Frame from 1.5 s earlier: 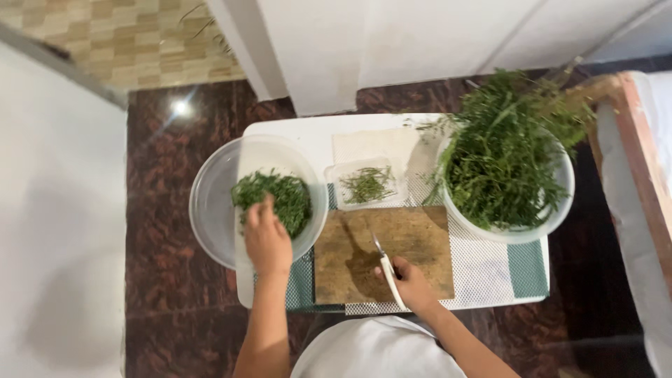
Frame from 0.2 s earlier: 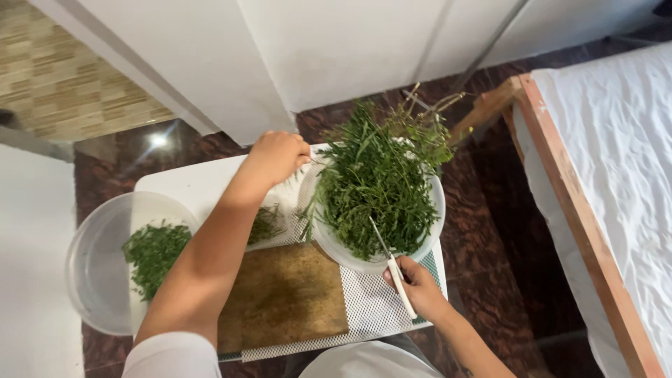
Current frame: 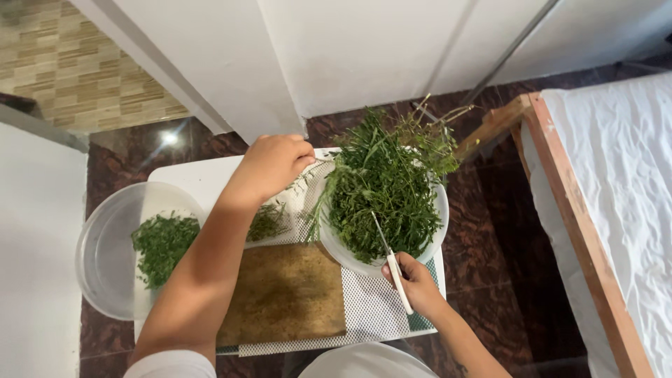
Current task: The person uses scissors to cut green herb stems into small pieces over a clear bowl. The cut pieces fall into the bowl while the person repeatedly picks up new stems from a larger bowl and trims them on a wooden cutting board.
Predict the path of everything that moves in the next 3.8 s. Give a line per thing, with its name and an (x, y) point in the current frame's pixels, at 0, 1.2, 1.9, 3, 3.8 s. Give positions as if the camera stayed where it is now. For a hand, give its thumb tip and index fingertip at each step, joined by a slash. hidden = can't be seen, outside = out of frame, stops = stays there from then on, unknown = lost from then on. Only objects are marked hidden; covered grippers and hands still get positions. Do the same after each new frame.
white-handled scissors: (394, 264) (339, 296) (283, 321) (278, 330) (277, 325)
long branching herb stem: (320, 176) (274, 278) (260, 281) (253, 288) (245, 295)
left hand: (313, 159)/(310, 159) (252, 294)/(256, 299) (244, 279)/(248, 284) (234, 283)/(240, 291) (227, 288)/(232, 297)
right hand: (382, 269)/(385, 272) (337, 298)/(328, 303) (290, 316)/(270, 336) (274, 327)/(273, 344) (266, 331)/(278, 345)

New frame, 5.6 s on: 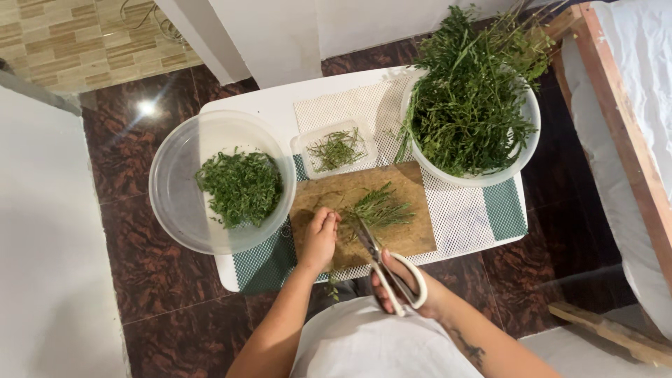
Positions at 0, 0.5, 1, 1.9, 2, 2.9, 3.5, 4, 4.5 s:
white-handled scissors: (381, 262) (377, 251) (381, 255) (380, 263) (378, 259) (382, 249) (378, 234) (324, 225) (312, 221)
long branching herb stem: (344, 218) (346, 220) (349, 225) (331, 207) (331, 206) (334, 211) (331, 219) (280, 224) (263, 222)
left hand: (333, 215)/(339, 221) (341, 220)/(347, 226) (348, 227)/(346, 224) (332, 204)/(330, 204) (332, 203)/(330, 203) (333, 209)/(333, 208) (331, 220)/(333, 223) (281, 233)/(282, 235) (262, 231)/(266, 232)
right hand: (387, 251)/(379, 285) (384, 233)/(374, 266) (383, 238)/(381, 270) (373, 261)/(381, 280) (372, 258)/(378, 277) (375, 250)/(379, 264) (366, 238)/(380, 249) (316, 238)/(338, 237) (303, 231)/(320, 235)

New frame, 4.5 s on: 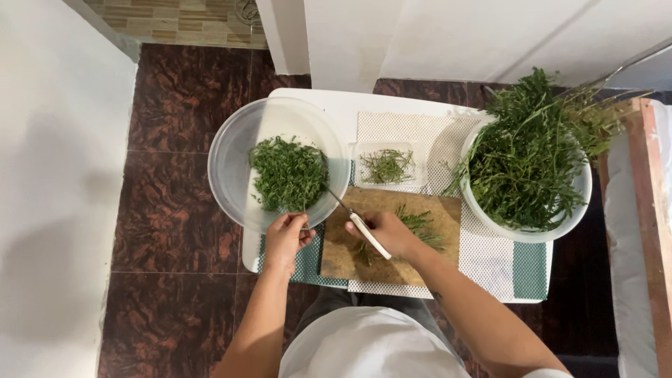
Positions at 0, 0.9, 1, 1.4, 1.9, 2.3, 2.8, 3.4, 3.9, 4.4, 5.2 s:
white-handled scissors: (357, 220) (421, 212) (420, 208) (418, 199) (422, 198) (424, 198) (439, 196) (423, 194) (421, 205) (425, 194) (458, 221)
long branching herb stem: (307, 208) (382, 187) (385, 186) (383, 183) (384, 180) (392, 181) (398, 177) (399, 159) (392, 147) (384, 158) hidden
left hand: (303, 216)/(306, 219) (381, 188)/(382, 193) (382, 192)/(382, 194) (380, 185)/(376, 187) (380, 180)/(376, 183) (391, 183)/(388, 183) (398, 181)/(402, 181) (402, 163)/(402, 166) (390, 150)/(393, 150) (388, 170)/(384, 156) (364, 227)/(377, 216)
right hand: (348, 227)/(359, 236) (413, 211)/(412, 225) (412, 207)/(412, 222) (410, 199)/(410, 215) (420, 195)/(419, 204) (422, 194)/(414, 207) (455, 185)/(439, 214) (421, 191)/(418, 205) (414, 203)/(417, 223) (429, 179)/(416, 209) (452, 222)/(441, 237)

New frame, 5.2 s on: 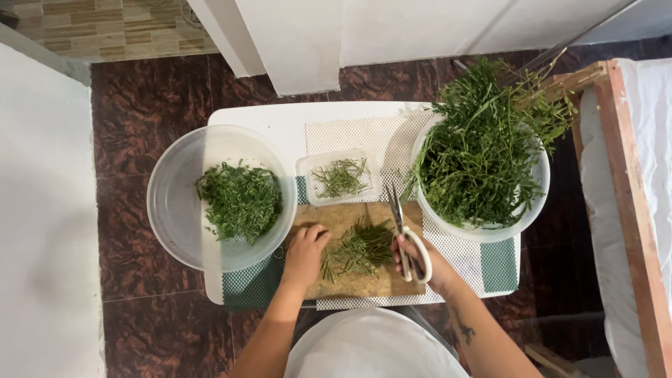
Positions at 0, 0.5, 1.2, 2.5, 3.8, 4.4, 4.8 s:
white-handled scissors: (405, 233) (389, 250) (369, 241) (280, 244) (281, 246) (286, 251) (279, 252)
small leafy herb sprig: hidden (317, 256) (271, 247) (227, 221) (238, 230) stops
left hand: (315, 248)/(329, 234) (308, 264)/(314, 257) (279, 251)/(275, 248) (225, 232)/(225, 230) (234, 240)/(237, 237) stops
right hand: (398, 236)/(392, 250) (384, 253)/(382, 264) (367, 249)/(371, 257) (274, 250)/(285, 260) (271, 255)/(282, 259) (280, 259)/(287, 263) (274, 262)/(279, 267)

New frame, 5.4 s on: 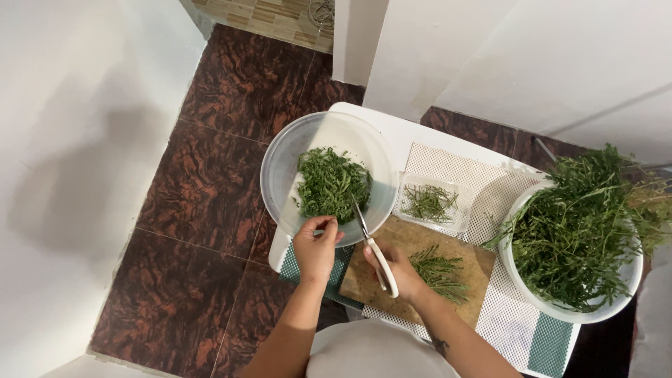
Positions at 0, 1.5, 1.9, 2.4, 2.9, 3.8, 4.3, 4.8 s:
small leafy herb sprig: (339, 213) (337, 207) (330, 203) (336, 205) (335, 205) (339, 208) stops
left hand: (334, 221)/(335, 219) (332, 216)/(335, 213) (324, 211)/(327, 209) (331, 211)/(333, 207) (330, 209)/(332, 205) (333, 213)/(336, 210) stops
right hand: (365, 249)/(363, 251) (374, 243)/(369, 251) (373, 251)/(366, 255) (352, 251)/(351, 260) (351, 253)/(353, 262) (353, 248)/(349, 258) (355, 244)/(352, 257) (353, 250)/(352, 263)

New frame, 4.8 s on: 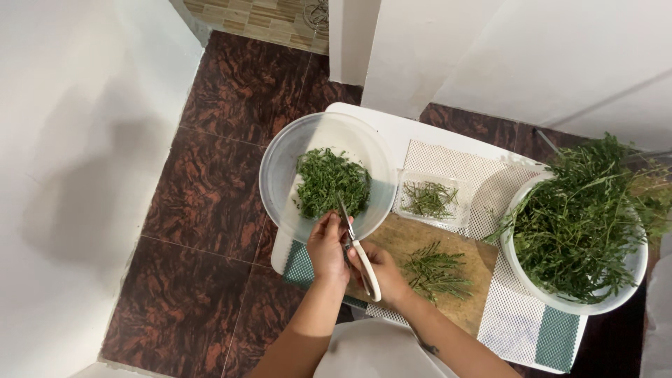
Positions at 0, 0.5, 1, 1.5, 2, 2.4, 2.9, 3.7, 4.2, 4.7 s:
white-handled scissors: (357, 246) (356, 245) (362, 241) (365, 227) (362, 233) (362, 236) (395, 251) (443, 250) (478, 287) (472, 322)
small leafy herb sprig: (337, 211) (336, 210) (335, 210) (336, 215) (337, 216) (336, 216) (360, 213) (427, 192) hidden hidden
left hand: (333, 217)/(336, 213) (333, 217)/(335, 213) (331, 218)/(334, 215) (332, 222)/(335, 219) (333, 224)/(336, 221) (332, 223)/(335, 220) (360, 216)/(362, 214) (421, 200)/(426, 190) (429, 221)/(435, 214) (416, 265)/(412, 261)
right hand: (351, 250)/(350, 263) (348, 251)/(348, 261) (357, 243)/(353, 256) (359, 230)/(360, 248) (357, 234)/(353, 247) (354, 238)/(355, 254) (388, 255)/(387, 265) (433, 248)/(434, 268) (474, 290)/(465, 296) (465, 329)/(463, 326)

